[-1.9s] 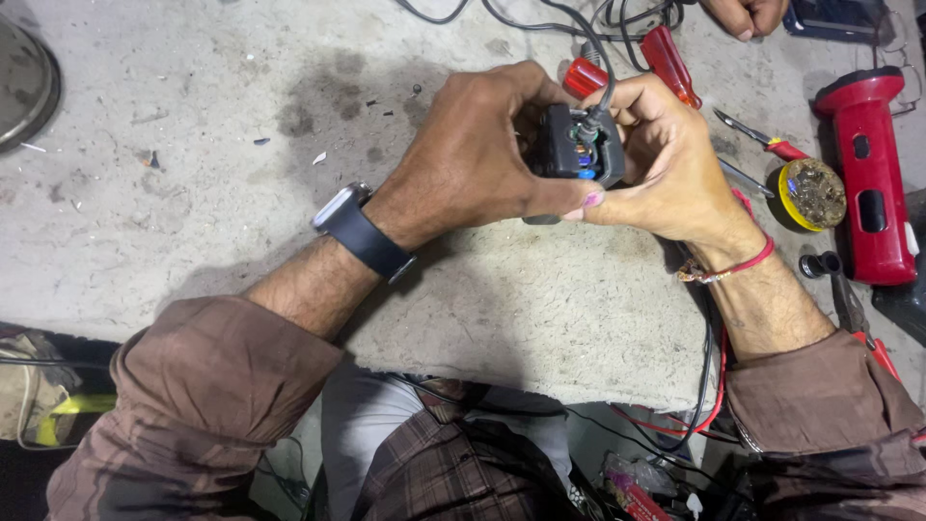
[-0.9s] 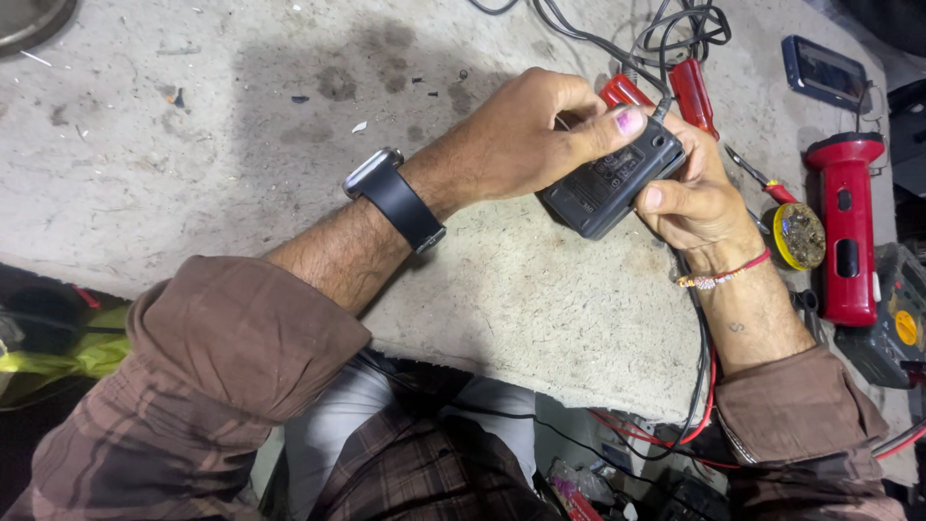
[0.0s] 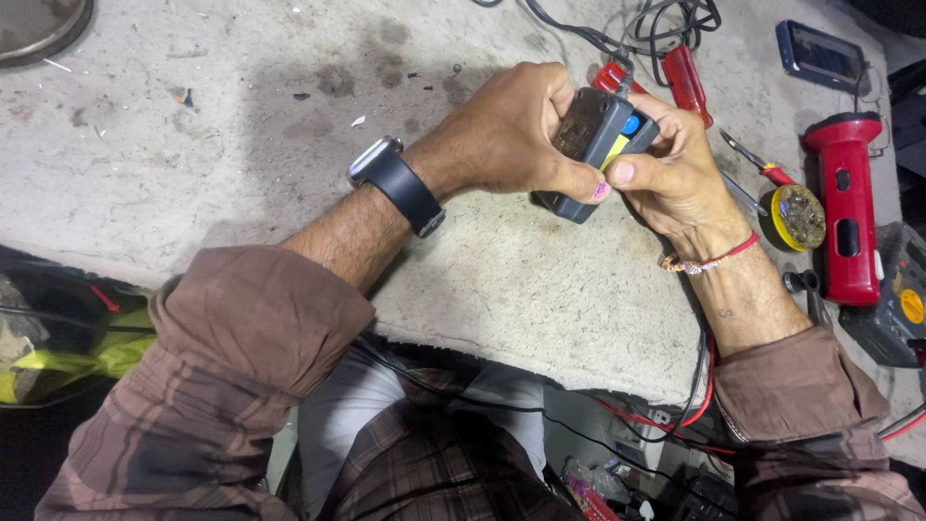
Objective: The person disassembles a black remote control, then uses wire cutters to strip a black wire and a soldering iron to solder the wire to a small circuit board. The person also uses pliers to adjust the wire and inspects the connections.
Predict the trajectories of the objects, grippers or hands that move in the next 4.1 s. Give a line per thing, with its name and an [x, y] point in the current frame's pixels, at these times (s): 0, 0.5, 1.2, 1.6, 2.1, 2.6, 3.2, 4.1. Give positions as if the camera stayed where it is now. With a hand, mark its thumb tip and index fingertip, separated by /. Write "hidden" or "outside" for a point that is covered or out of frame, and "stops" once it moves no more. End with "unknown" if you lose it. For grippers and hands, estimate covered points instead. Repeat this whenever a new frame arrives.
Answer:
black adapter case lid with label: [582, 137] [572, 143] [564, 146] [564, 152] [482, 42] [459, 78] stops
black hollow adapter case base: [638, 140] [629, 149] [610, 161] [614, 173] [634, 165] [623, 166] [606, 177] [608, 161]
small green and yellow circuit board: [619, 142] [598, 154] [586, 167] [585, 168] [608, 139] [575, 148] [562, 166] [574, 159]
black adapter cable: [627, 69] [626, 73] [621, 78] [627, 91] [678, 75] [654, 87] [630, 99] [589, 66]
left hand: [593, 192]/[565, 131] [582, 190]/[570, 119] [562, 237]/[563, 130] [557, 229]/[550, 142] [512, 110]/[481, 13] [571, 213]/[599, 90] [563, 217]/[558, 140] [580, 204]/[557, 157]
right hand: [611, 167]/[592, 113] [597, 179]/[598, 100] [564, 210]/[581, 127] [561, 220]/[585, 149] [603, 180]/[616, 96] [582, 217]/[584, 108] [557, 228]/[571, 130] [565, 239]/[575, 81]

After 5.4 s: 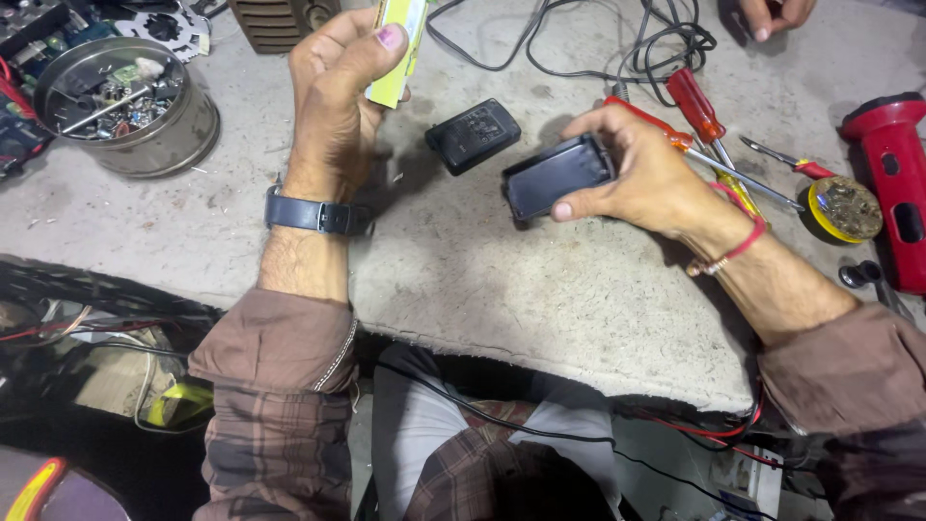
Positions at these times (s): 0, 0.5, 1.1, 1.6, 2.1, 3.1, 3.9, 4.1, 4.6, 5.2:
black hollow adapter case base: [558, 177] [447, 141] [434, 121] stops
small green and yellow circuit board: [398, 51] [437, 105] [503, 170] [508, 182] [516, 178] [515, 187] [527, 188] [519, 181] [505, 174] [494, 171]
black adapter cable: [543, 36] [555, 71] [590, 160] [601, 152] [601, 164] [594, 172] [599, 177] [606, 193] [634, 173] [625, 190]
left hand: [390, 34]/[409, 13] [422, 116]/[460, 79] [497, 158]/[520, 172] [505, 143]/[514, 164] [512, 152]/[524, 166] [514, 128]/[508, 186] [542, 211]/[531, 180] [529, 198]/[526, 170] [505, 184]/[508, 163] [488, 218]/[496, 143]
right hand: [561, 216]/[567, 143] [448, 161]/[458, 109] [572, 187]/[576, 155] [603, 158]/[615, 154] [606, 183]/[604, 178] [599, 182]/[597, 185] [629, 169]/[616, 203] [627, 195]/[609, 198] [674, 181]/[679, 160] [669, 194]/[666, 190]

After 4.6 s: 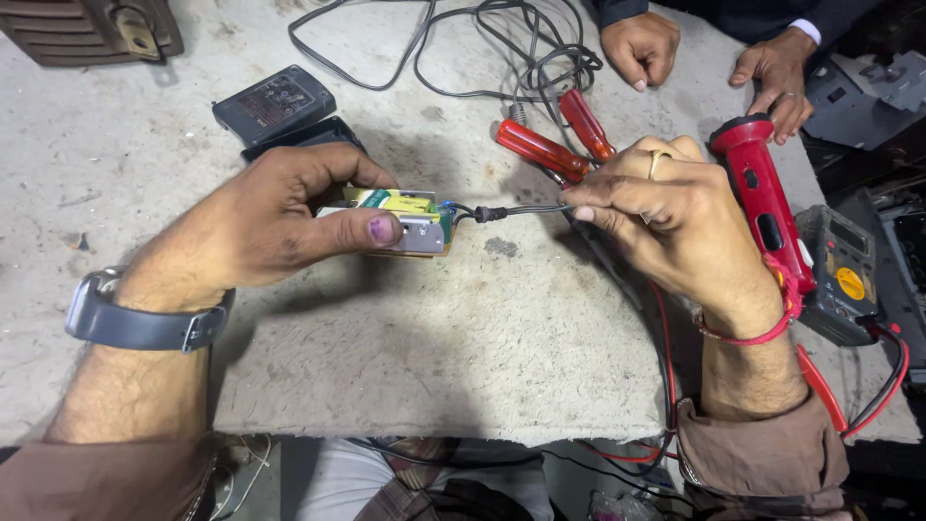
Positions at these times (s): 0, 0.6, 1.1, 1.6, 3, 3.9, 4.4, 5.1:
small green and yellow circuit board: [394, 220] [380, 219] [378, 211] [379, 207] [426, 226] [421, 217] [413, 232] [417, 247]
black adapter cable: [535, 210] [528, 226] [532, 218] [538, 196] [495, 212] [512, 221] [505, 231] [509, 240]
left hand: [393, 236]/[398, 204] [377, 276]/[379, 184] [377, 272]/[381, 177] [381, 263]/[367, 171] [430, 278]/[421, 183] [426, 275]/[412, 177] [415, 281]/[403, 201] [396, 290]/[392, 217]
right hand: [576, 218]/[578, 196] [571, 230]/[568, 224] [569, 230]/[572, 210] [584, 204]/[597, 187] [496, 220]/[498, 211] [525, 236]/[509, 215] [524, 235]/[513, 233] [527, 238]/[523, 255]

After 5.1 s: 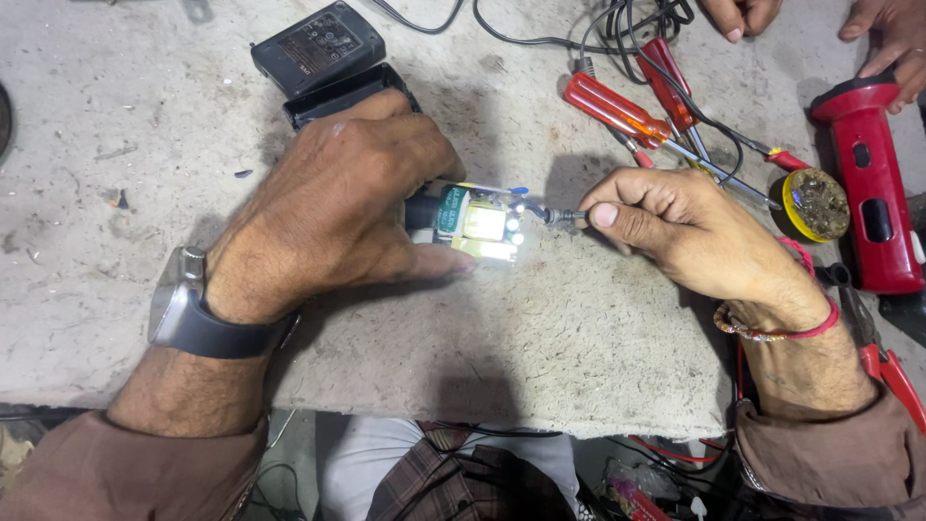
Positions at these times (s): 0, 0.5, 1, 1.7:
small green and yellow circuit board: [475, 221] [468, 226] [467, 242] [457, 244]
black adapter cable: [573, 216] [561, 224] [557, 220] [616, 211]
left hand: [449, 267]/[449, 186] [466, 294]/[443, 201] [497, 204]/[498, 199] [522, 209]/[507, 202]
right hand: [595, 215]/[586, 233] [581, 224]/[565, 219] [572, 224]/[566, 208] outside

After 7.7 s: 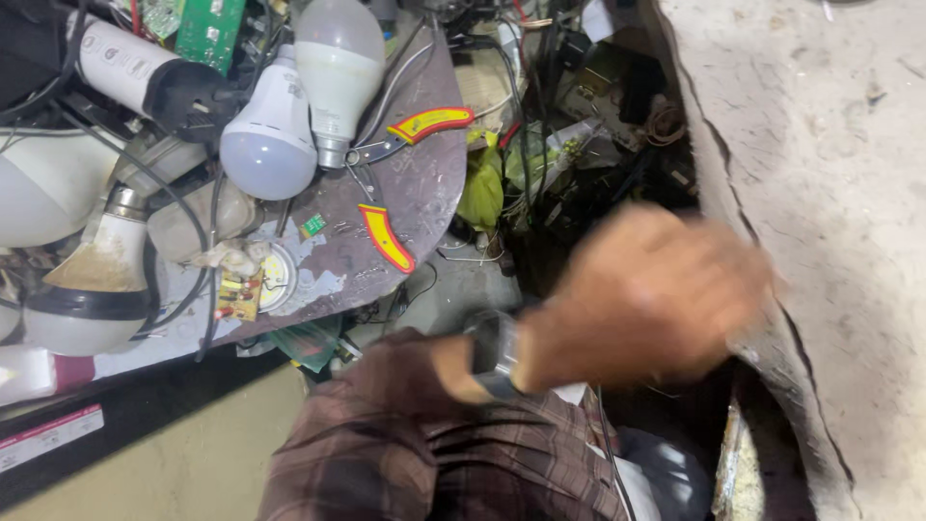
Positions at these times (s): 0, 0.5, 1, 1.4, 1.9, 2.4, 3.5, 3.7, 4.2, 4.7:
red and yellow wire cutters: [388, 166] [588, 303] hidden outside outside outside outside outside outside outside
right hand: [852, 453]/[828, 461] outside outside outside outside outside outside outside outside outside

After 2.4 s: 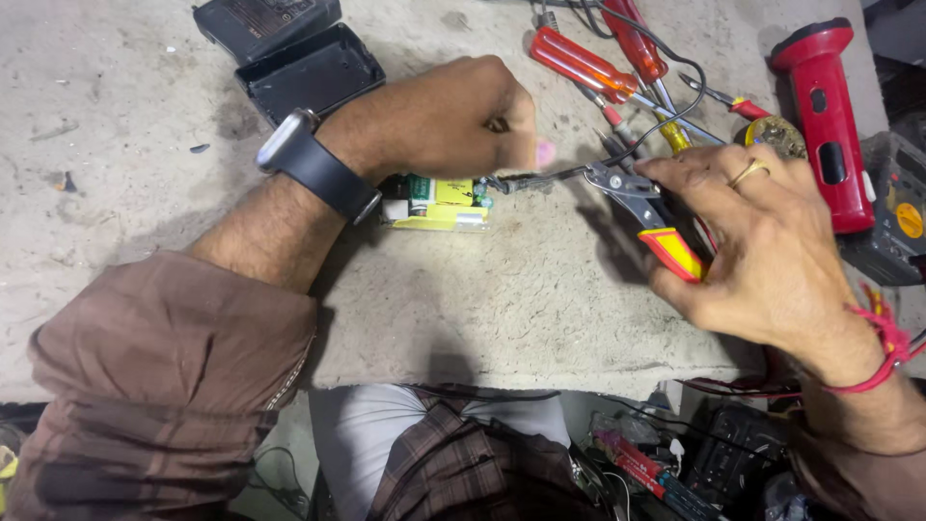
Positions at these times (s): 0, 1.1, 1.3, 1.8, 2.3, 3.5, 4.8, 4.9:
black adapter cable: [557, 175] [573, 179] [574, 181] [580, 181] [579, 183] [535, 193] [555, 185] [552, 189]
red and yellow wire cutters: [651, 217] [606, 212] [602, 211] [598, 219] [593, 226] [631, 292] stops
left hand: [536, 165]/[508, 160] [516, 202]/[518, 182] [515, 205]/[518, 184] [514, 206]/[515, 182] [511, 206]/[512, 183] [519, 209]/[523, 182] [541, 188]/[548, 170] [539, 189]/[548, 171]
right hand: [663, 273]/[654, 172] [626, 253]/[603, 174] [626, 252]/[602, 173] [619, 262]/[599, 181] [623, 275]/[606, 196] [554, 204]/[556, 192] [575, 175]/[558, 178] [571, 180]/[556, 183]

